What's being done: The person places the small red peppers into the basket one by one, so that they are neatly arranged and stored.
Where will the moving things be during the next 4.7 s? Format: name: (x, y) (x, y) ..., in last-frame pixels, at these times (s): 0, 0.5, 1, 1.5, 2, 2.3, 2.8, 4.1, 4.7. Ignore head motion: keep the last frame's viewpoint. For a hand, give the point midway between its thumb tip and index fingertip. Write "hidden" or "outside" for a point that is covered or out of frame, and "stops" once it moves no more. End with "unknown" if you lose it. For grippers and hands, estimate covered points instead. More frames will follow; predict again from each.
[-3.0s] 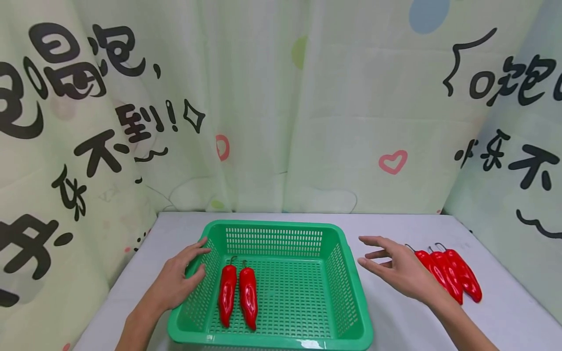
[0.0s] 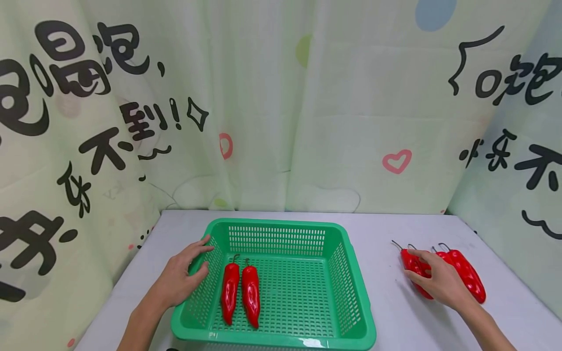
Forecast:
small red pepper: (416, 272) (416, 271) (415, 273) (413, 273) (414, 273) (411, 270) (408, 262) (391, 246) (377, 247)
right hand: (412, 262) (409, 261) (411, 266) (409, 267) (409, 267) (410, 264) (409, 257) (389, 243) (377, 241)

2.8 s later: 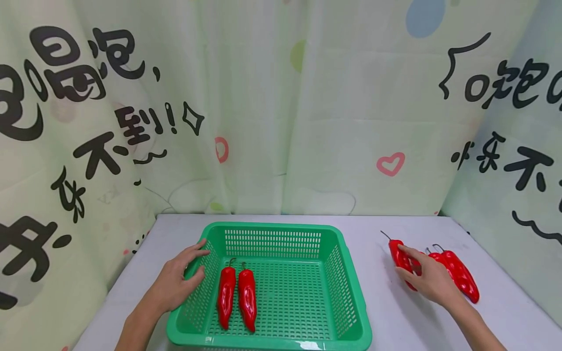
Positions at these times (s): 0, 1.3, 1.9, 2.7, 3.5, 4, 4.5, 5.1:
small red pepper: (402, 262) (384, 245) (370, 245) (347, 246) (327, 254) (308, 261) (300, 266) (291, 277)
right hand: (404, 258) (384, 244) (372, 242) (351, 243) (328, 251) (310, 260) (300, 267) (291, 276)

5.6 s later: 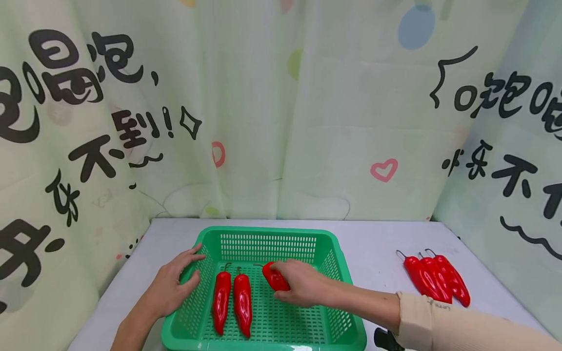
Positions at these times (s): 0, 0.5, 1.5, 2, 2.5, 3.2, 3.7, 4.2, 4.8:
small red pepper: (278, 282) (271, 285) (259, 307) stops
right hand: (281, 282) (274, 283) (265, 286) (271, 278) (277, 270) (286, 263) (293, 262) (302, 257) (314, 251)

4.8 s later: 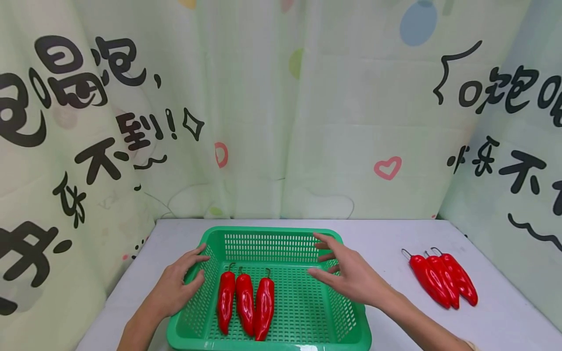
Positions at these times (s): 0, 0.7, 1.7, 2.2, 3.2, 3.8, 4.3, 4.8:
right hand: (318, 250) (339, 244) (360, 248) (367, 251) (386, 259) (396, 261) (407, 264) (415, 265)

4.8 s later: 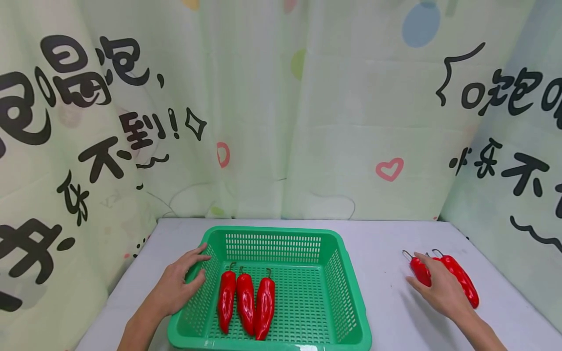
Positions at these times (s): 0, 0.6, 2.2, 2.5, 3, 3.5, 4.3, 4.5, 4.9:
small red pepper: (423, 275) (425, 275) (420, 278) (417, 276) (409, 268) (396, 262) (376, 257) (371, 258) (360, 258)
right hand: (416, 266) (421, 268) (421, 268) (420, 265) (411, 258) (398, 252) (377, 246) (372, 245) (361, 246)

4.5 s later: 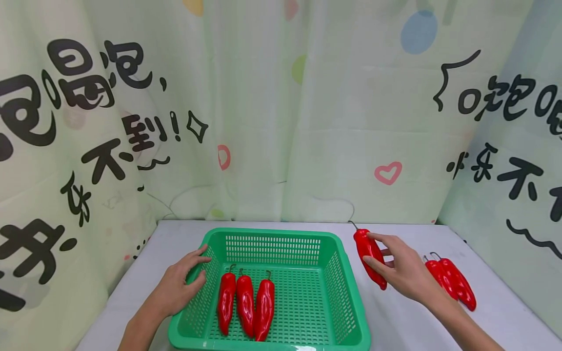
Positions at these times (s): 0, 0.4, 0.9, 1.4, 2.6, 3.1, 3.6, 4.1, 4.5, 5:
small red pepper: (370, 257) (359, 258) (345, 262) (330, 266) (307, 292) (299, 293) (290, 297) (283, 304) stops
right hand: (371, 247) (360, 248) (343, 251) (329, 257) (303, 285) (296, 284) (289, 288) (288, 292) (291, 284) (299, 273)

